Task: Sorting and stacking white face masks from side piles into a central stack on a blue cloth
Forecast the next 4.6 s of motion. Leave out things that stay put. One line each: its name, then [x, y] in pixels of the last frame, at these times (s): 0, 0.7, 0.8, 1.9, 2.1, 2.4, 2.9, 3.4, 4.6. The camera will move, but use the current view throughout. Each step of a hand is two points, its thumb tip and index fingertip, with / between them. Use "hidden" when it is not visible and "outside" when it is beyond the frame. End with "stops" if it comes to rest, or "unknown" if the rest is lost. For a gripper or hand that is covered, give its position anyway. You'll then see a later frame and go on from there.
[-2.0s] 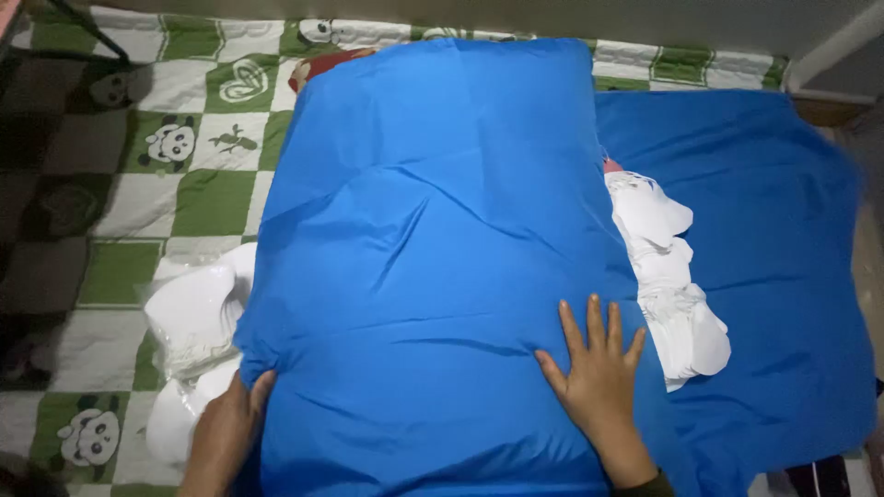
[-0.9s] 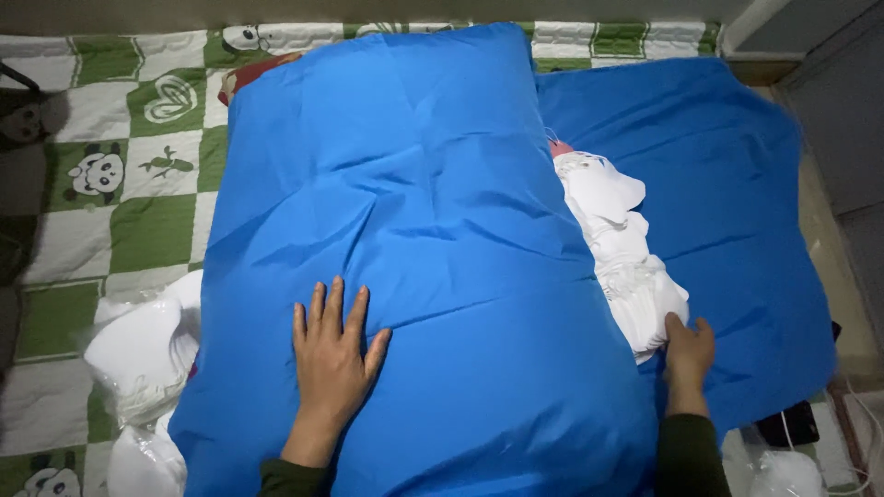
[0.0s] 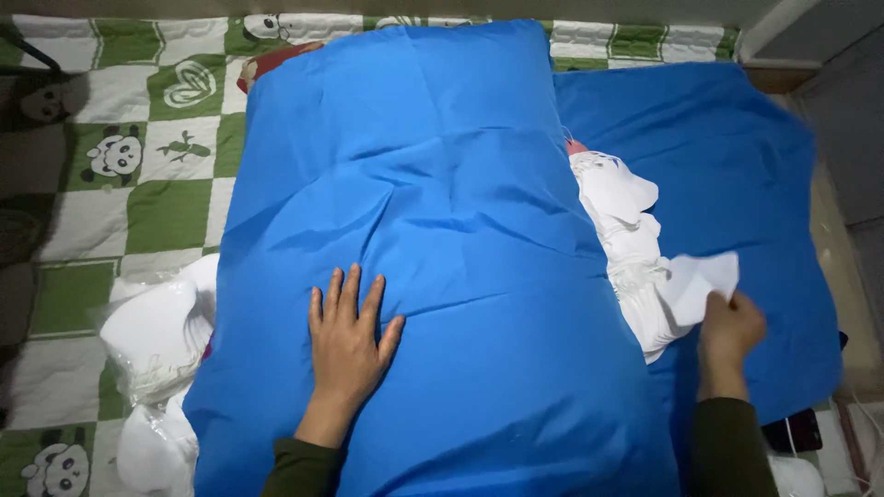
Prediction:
white face mask: [700, 286] [461, 326] [460, 325] [455, 324] [455, 324] [455, 324] [455, 324] [455, 324] hidden
white face mask: hidden [668, 302] [668, 302] [668, 302] [668, 302] [668, 302] [675, 300] [689, 298] [443, 333]
left hand: [402, 317]/[378, 278] [427, 328]/[425, 288] [406, 316]/[409, 283] [395, 324]/[389, 302] [398, 323]/[381, 295] [394, 320]/[384, 297] stops
right hand: [717, 302]/[713, 298] [503, 332]/[511, 275] [500, 334]/[501, 287] [534, 343]/[539, 299] [698, 304]/[707, 286] [678, 317]/[683, 327] [661, 316]/[686, 318] [676, 315]/[688, 310] [486, 340]/[494, 292]

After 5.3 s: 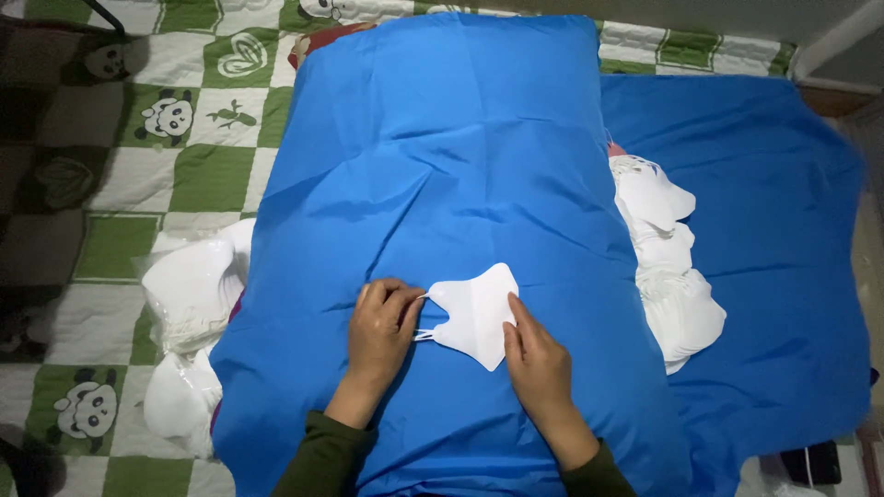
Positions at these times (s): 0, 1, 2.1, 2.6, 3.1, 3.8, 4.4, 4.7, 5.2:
white face mask: [474, 315] [508, 323] [508, 323] [508, 323] [508, 323] [508, 323] hidden hidden hidden
white face mask: [698, 312] [698, 312] [700, 311] [703, 311] [731, 302] [548, 306] [486, 316] stops
left hand: [420, 300]/[419, 292] [421, 311]/[417, 294] [425, 311]/[420, 292] [426, 313]/[421, 293] [428, 315]/[423, 291] [494, 331]/[499, 266] [422, 307]/[421, 290] [425, 317]/[427, 294] [420, 316]/[427, 298]
right hand: [506, 329]/[515, 296] [535, 335]/[541, 301] [689, 333]/[718, 332] [693, 334]/[732, 316] [750, 325]/[745, 327] [592, 340]/[606, 272] [518, 334]/[518, 298] [512, 335]/[514, 301] [510, 335]/[510, 305]

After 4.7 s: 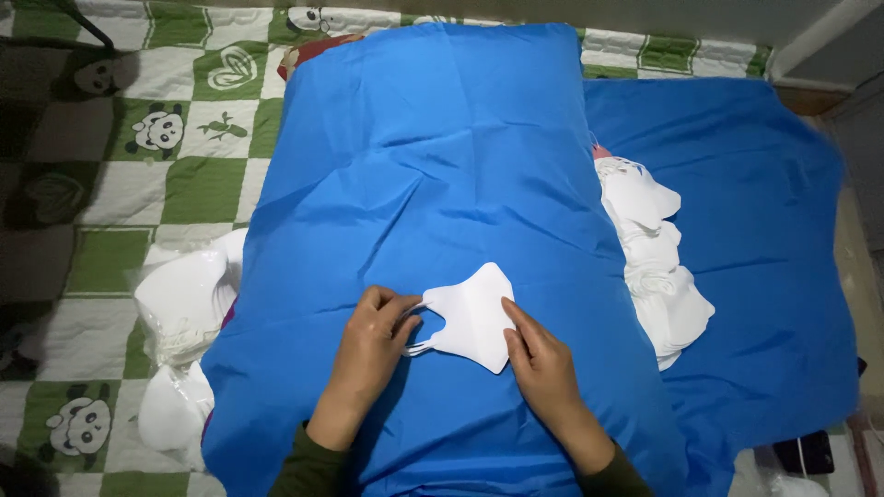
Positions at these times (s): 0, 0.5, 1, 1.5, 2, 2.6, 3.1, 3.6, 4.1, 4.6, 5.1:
white face mask: [687, 306] [687, 306] [687, 306] [688, 305] [688, 302] [711, 305] [683, 311] [591, 334] [476, 317] [469, 318] [467, 317]
left hand: [417, 321]/[419, 298] [412, 320]/[419, 302] [409, 316]/[406, 290] [409, 316]/[409, 296] [414, 315]/[413, 297] [415, 315]/[413, 296] [412, 314]/[411, 294] [508, 343]/[477, 235] [418, 315]/[421, 288] [410, 318]/[419, 292] [410, 315]/[420, 299]
right hand: [504, 336]/[505, 303] [502, 337]/[501, 307] [701, 329]/[713, 319] [672, 331]/[720, 313] [689, 329]/[701, 327] [723, 336]/[750, 318] [701, 340]/[713, 340] [637, 386]/[659, 348] [511, 342]/[515, 303] [504, 342]/[509, 304] [499, 342]/[502, 308]

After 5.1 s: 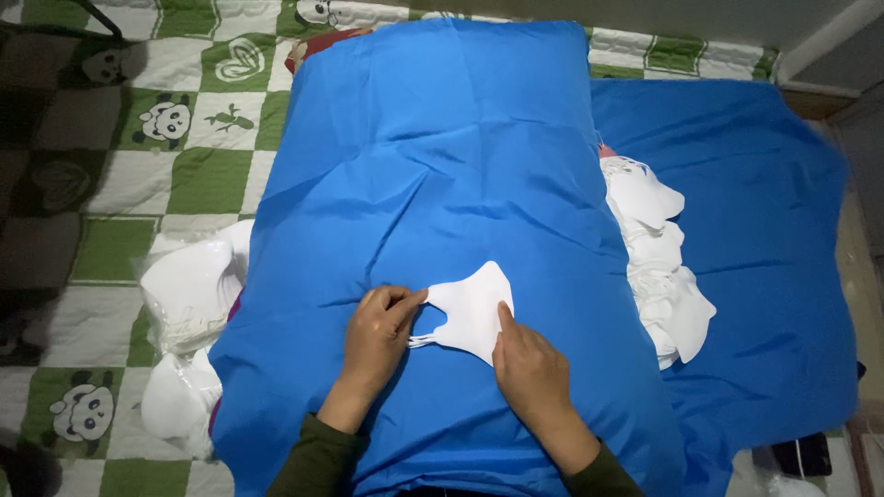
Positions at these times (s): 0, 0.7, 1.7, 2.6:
white face mask: [691, 313] [691, 313] [625, 281] [478, 311]
left hand: [415, 309]/[424, 293] [407, 310]/[408, 284] [432, 319]/[427, 278] [428, 311]/[422, 286]
right hand: [502, 338]/[506, 303] [699, 344]/[692, 359] [650, 322]/[699, 261] [515, 324]/[511, 292]

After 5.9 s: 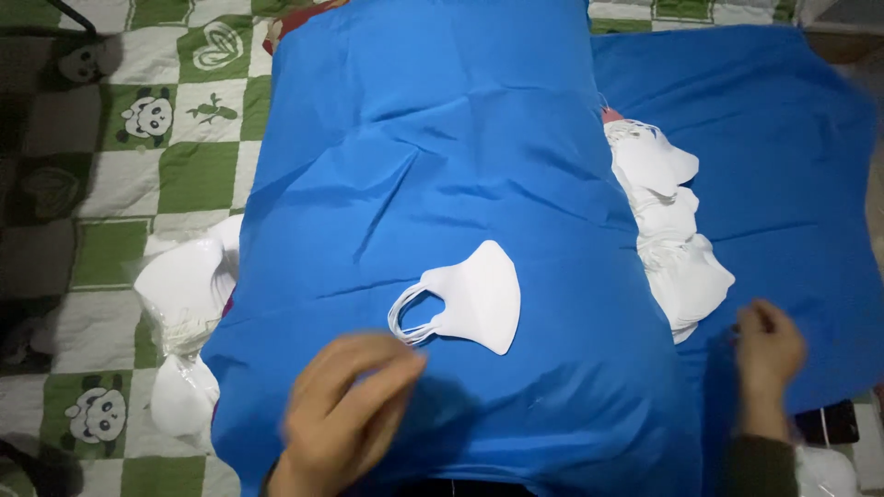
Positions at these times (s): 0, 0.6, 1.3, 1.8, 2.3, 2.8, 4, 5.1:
white face mask: [699, 279] [696, 277] [764, 240] [511, 301] [465, 302] [457, 302] [473, 297] [473, 297]
left hand: [411, 383]/[416, 360] [425, 294]/[422, 279] [424, 300]/[418, 281] [442, 330]/[433, 260] [410, 308]/[407, 282] [401, 303]/[414, 283] [420, 306]/[402, 273] [421, 309]/[407, 279]
right hand: [745, 312]/[757, 304] [691, 304]/[708, 305] [775, 265]/[784, 260] [562, 331]/[577, 270] [504, 317]/[515, 274] [503, 315]/[502, 279] [703, 315]/[713, 311] [676, 302]/[705, 299]

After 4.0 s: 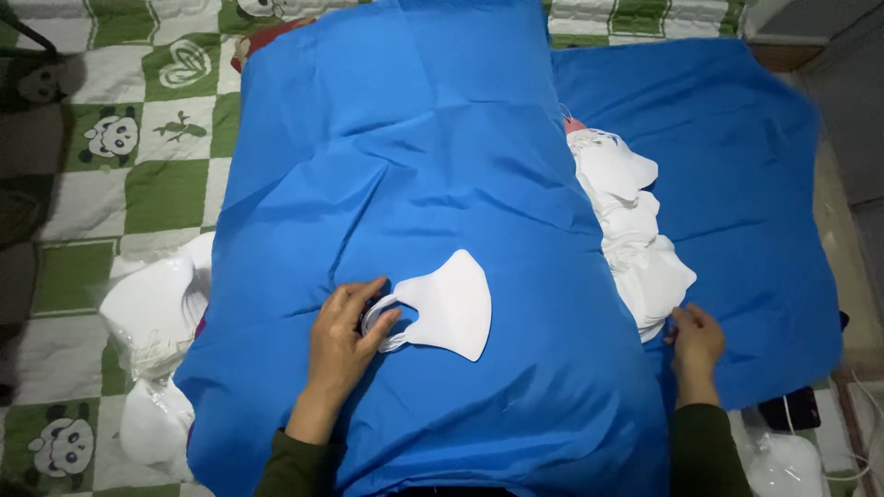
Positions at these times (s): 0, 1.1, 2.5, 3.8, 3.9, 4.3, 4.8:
white face mask: [663, 276] [665, 276] [659, 283] [479, 320] [463, 304] [437, 306] [434, 306]
left hand: [402, 312]/[383, 280] [402, 315]/[388, 286] [405, 315]/[388, 287] [426, 333]/[437, 283] [405, 315]/[411, 282] [389, 309]/[390, 286] [387, 306]/[392, 292]
right hand: [677, 310]/[687, 305] [652, 298]/[679, 294] [670, 308]/[684, 297] [553, 331]/[584, 287] [530, 315]/[544, 277] [491, 309]/[484, 283] [487, 311]/[476, 288]

